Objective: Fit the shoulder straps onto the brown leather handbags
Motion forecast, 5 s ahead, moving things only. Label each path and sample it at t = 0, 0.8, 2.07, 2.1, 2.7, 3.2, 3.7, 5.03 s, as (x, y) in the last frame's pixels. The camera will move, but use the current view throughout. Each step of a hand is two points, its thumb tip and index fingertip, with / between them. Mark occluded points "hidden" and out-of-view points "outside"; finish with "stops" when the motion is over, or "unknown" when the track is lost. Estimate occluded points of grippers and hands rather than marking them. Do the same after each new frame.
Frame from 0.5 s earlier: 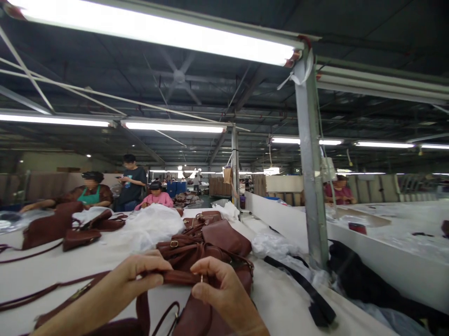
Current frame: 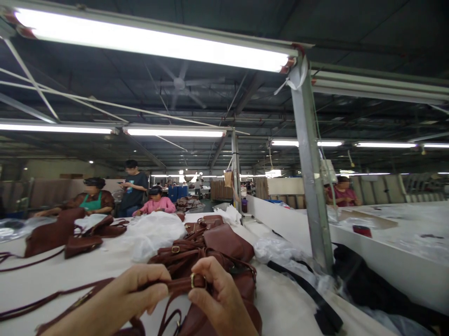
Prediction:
brown leather shoulder strap with gold buckle: (182, 285) (183, 288) (191, 279) (192, 278) (195, 270) (167, 294) (175, 290) (143, 272)
brown leather handbag with gold clasp: (130, 330) (130, 330) (130, 330) (130, 330) (130, 330) (130, 330) outside (139, 331)
left hand: (170, 289)/(156, 304) (179, 289)/(167, 307) (171, 299)/(169, 303) (169, 298)/(166, 304) (160, 292)/(155, 303) (166, 302)/(163, 312) (159, 312)/(159, 311) (122, 273)/(130, 277)
right hand: (189, 297)/(190, 279) (176, 307)/(184, 288) (224, 274)/(219, 276) (227, 275)/(222, 278) (233, 266)/(232, 278) (180, 291)/(173, 292) (201, 277)/(191, 287) (206, 281)/(199, 290)

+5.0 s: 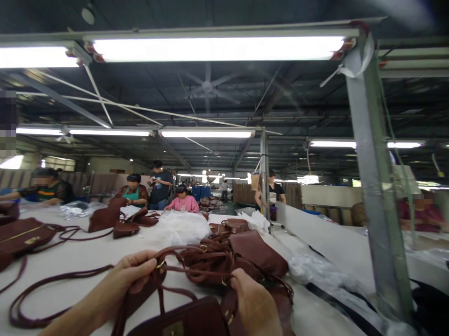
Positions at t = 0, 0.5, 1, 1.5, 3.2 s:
brown leather shoulder strap with gold buckle: (179, 264) (172, 257) (178, 274) (184, 264) (189, 326)
brown leather handbag with gold clasp: (181, 322) hidden hidden hidden outside
left hand: (164, 261)/(169, 266) (163, 250)/(166, 256) (171, 272)/(177, 268) (165, 256)/(170, 257) outside

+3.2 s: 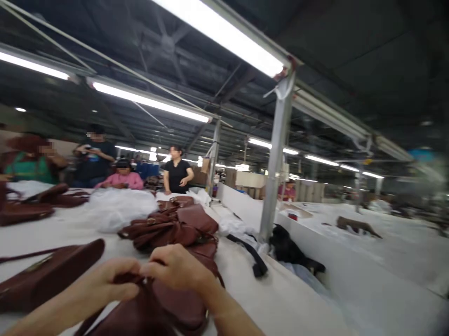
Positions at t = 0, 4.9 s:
brown leather shoulder strap with gold buckle: (139, 278) (144, 227)
brown leather handbag with gold clasp: (133, 319) (132, 291)
left hand: (127, 299)/(133, 293) (89, 283)/(68, 319)
right hand: (139, 274)/(147, 281) (196, 172)/(206, 180)

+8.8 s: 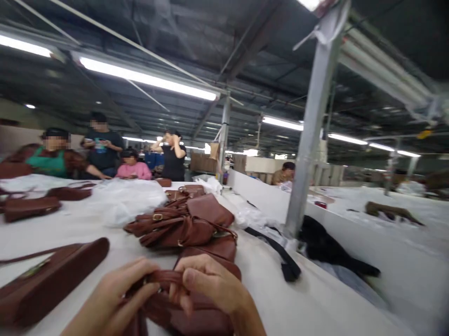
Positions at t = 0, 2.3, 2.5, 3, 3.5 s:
brown leather shoulder strap with gold buckle: (165, 279) (131, 284) (133, 275) (131, 302) (134, 320)
brown leather handbag with gold clasp: (133, 327) (136, 319) outside outside outside
left hand: (159, 285)/(157, 292) (122, 301)/(145, 270) (125, 305)/(157, 253) (135, 298)/(159, 228) (118, 334)/(159, 305)
right hand: (169, 277)/(165, 302) (144, 284)/(148, 286) (135, 284)/(136, 291) outside/(148, 320) (140, 325)/(150, 328)

